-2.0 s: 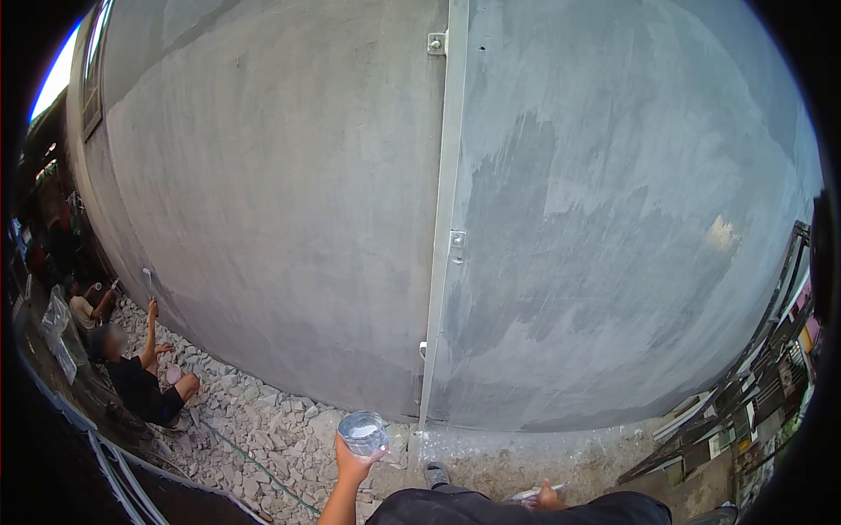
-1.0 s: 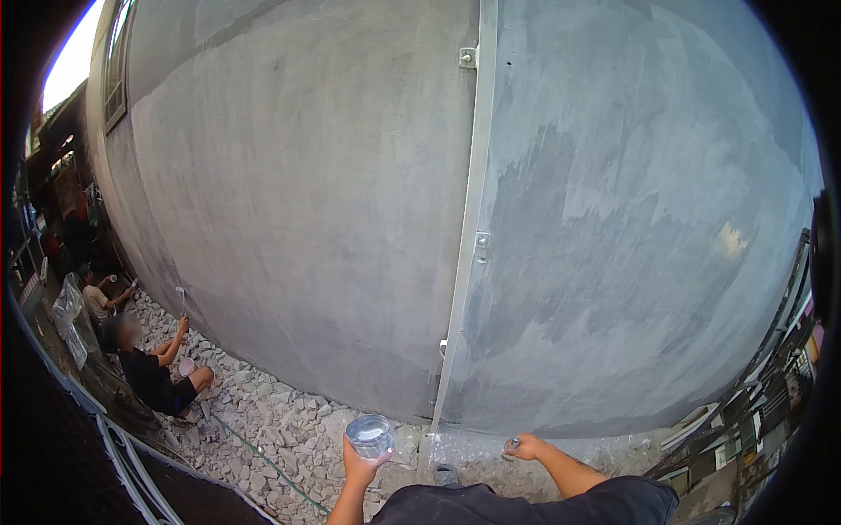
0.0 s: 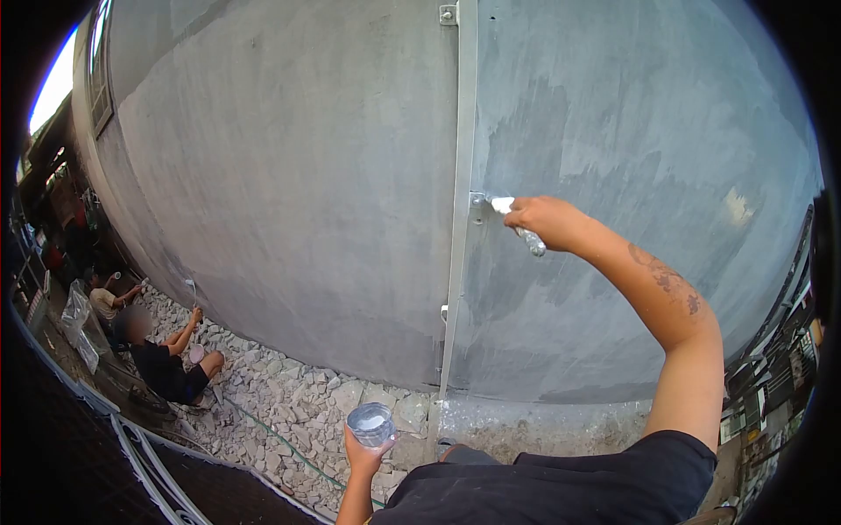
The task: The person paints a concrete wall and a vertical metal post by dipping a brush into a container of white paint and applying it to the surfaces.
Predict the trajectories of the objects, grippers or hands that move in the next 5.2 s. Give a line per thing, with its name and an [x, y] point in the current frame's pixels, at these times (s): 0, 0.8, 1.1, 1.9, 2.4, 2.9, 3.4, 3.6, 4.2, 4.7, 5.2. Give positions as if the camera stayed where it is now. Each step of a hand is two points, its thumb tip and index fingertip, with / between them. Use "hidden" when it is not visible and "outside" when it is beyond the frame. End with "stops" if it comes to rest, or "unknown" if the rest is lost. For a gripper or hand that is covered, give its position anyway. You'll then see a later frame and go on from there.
clear plastic paint cup: [371, 425] [403, 352] [400, 331] [385, 340] [359, 326] [355, 319] [355, 314] stops
paint-covered white paintbrush: [516, 222] [499, 293] [479, 304] [406, 318] [386, 301] [393, 305] [390, 301] [391, 303] [412, 288] [431, 287] [430, 287]
left hand: [398, 438]/[364, 415] [417, 370]/[390, 339] [411, 344]/[389, 313] [387, 355]/[381, 323] [361, 342]/[354, 310] [358, 333]/[353, 305] [356, 329]/[354, 300] [357, 329]/[353, 300] [351, 326]/[345, 302] stops
right hand: [530, 227]/[514, 226] [507, 302]/[503, 298] [494, 310]/[492, 304] [396, 323]/[399, 319] [379, 305]/[381, 303] [385, 305]/[389, 302] [385, 300]/[385, 299] [384, 301]/[383, 300] [409, 286]/[411, 284] [432, 283]/[435, 282] [432, 282]/[434, 282]

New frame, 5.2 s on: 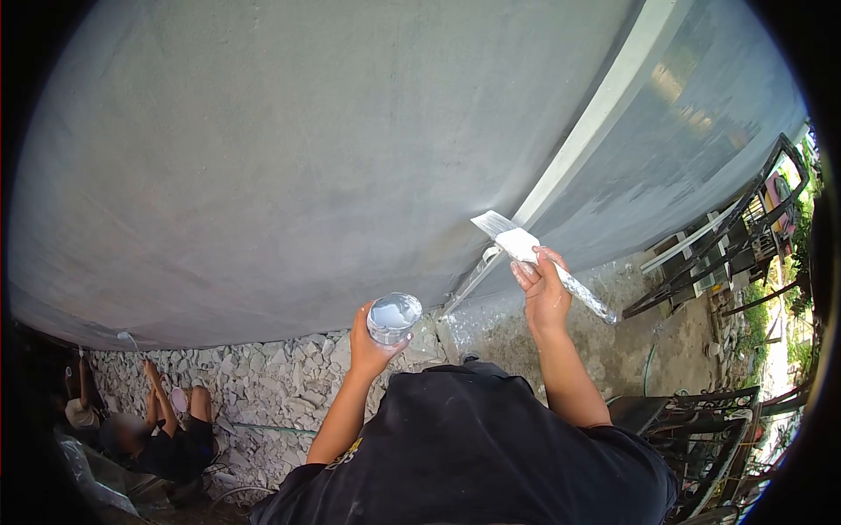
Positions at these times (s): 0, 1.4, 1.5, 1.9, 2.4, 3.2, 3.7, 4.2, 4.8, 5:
clear plastic paint cup: [393, 319] [393, 323] [393, 322] [393, 322] [398, 329] [406, 332] stops
paint-covered white paintbrush: [539, 260] [530, 263] [530, 263] [514, 265] [574, 151] hidden [682, 98] [664, 94] hidden [604, 266]
left hand: [410, 336]/[376, 304] [409, 340]/[376, 308] [409, 339]/[376, 308] [410, 340]/[376, 307] [417, 346]/[379, 318] [424, 350]/[387, 320] stops
right hand: [543, 255]/[537, 248] [534, 263]/[528, 255] [533, 263]/[527, 255] [506, 282]/[494, 269] [572, 181]/[567, 167] unknown

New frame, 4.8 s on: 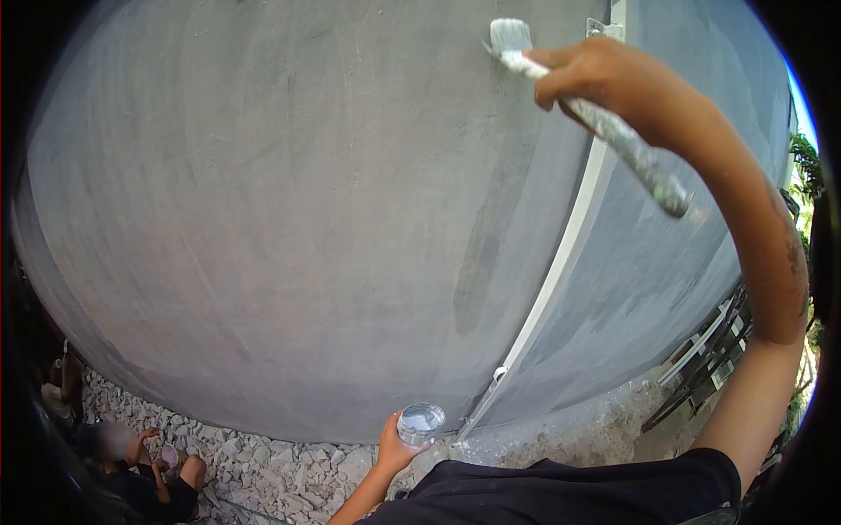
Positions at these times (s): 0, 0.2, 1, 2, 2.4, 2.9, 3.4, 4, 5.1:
clear plastic paint cup: [420, 425] [419, 425] [415, 426] [406, 438] [407, 440] [412, 442] [422, 436] [416, 434] [391, 442]
paint-covered white paintbrush: [572, 100] [542, 341] [494, 375] [469, 414] [555, 307] [489, 410] [495, 372] [542, 312] [471, 407]
left hand: [434, 441]/[406, 413] [434, 441]/[405, 413] [429, 440]/[399, 416] [422, 453]/[393, 430] [426, 454]/[397, 430] [432, 455]/[402, 433] [437, 452]/[410, 426] [431, 450]/[406, 423] [398, 458]/[374, 428]
right hand: [568, 106]/[560, 104] [547, 332]/[541, 329] [499, 388]/[486, 384] [472, 420]/[470, 418] [545, 326]/[546, 322] [489, 418]/[486, 417] [495, 389]/[493, 388] [542, 325]/[535, 322] [466, 415]/[465, 412]

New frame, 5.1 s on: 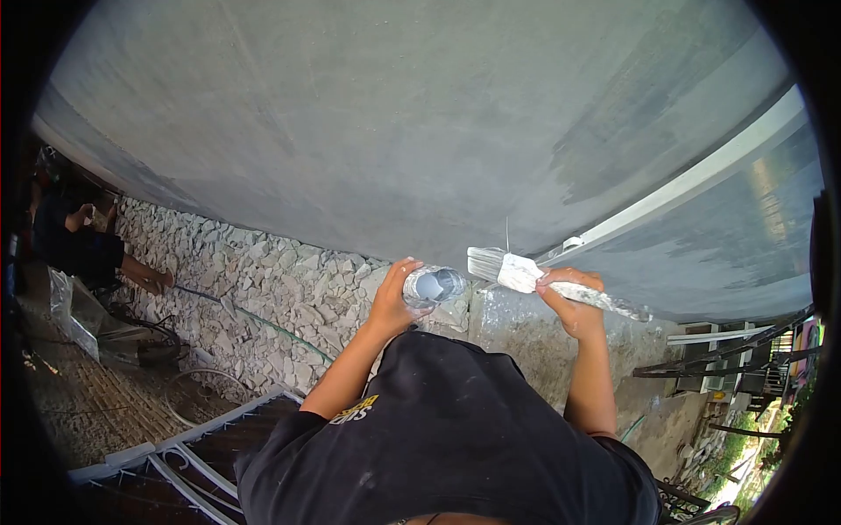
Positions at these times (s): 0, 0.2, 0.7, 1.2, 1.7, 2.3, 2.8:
clear plastic paint cup: [432, 286] [451, 297] [512, 343] [526, 351] [528, 358] [506, 361] [464, 337]
paint-covered white paintbrush: [549, 282] [568, 321] [577, 360] [587, 370] [593, 375] [575, 370] [549, 354]
left hand: [433, 307]/[418, 263] [448, 316]/[448, 272] [501, 358]/[519, 321] [516, 365]/[533, 332] [519, 374]/[532, 339] [502, 377]/[508, 341] [461, 355]/[465, 314]
right hand: [540, 290]/[540, 286] [558, 321]/[558, 316] [564, 361]/[562, 357] [576, 367]/[574, 363] [592, 374]/[593, 369] [569, 366]/[562, 350] [534, 350]/[531, 333]

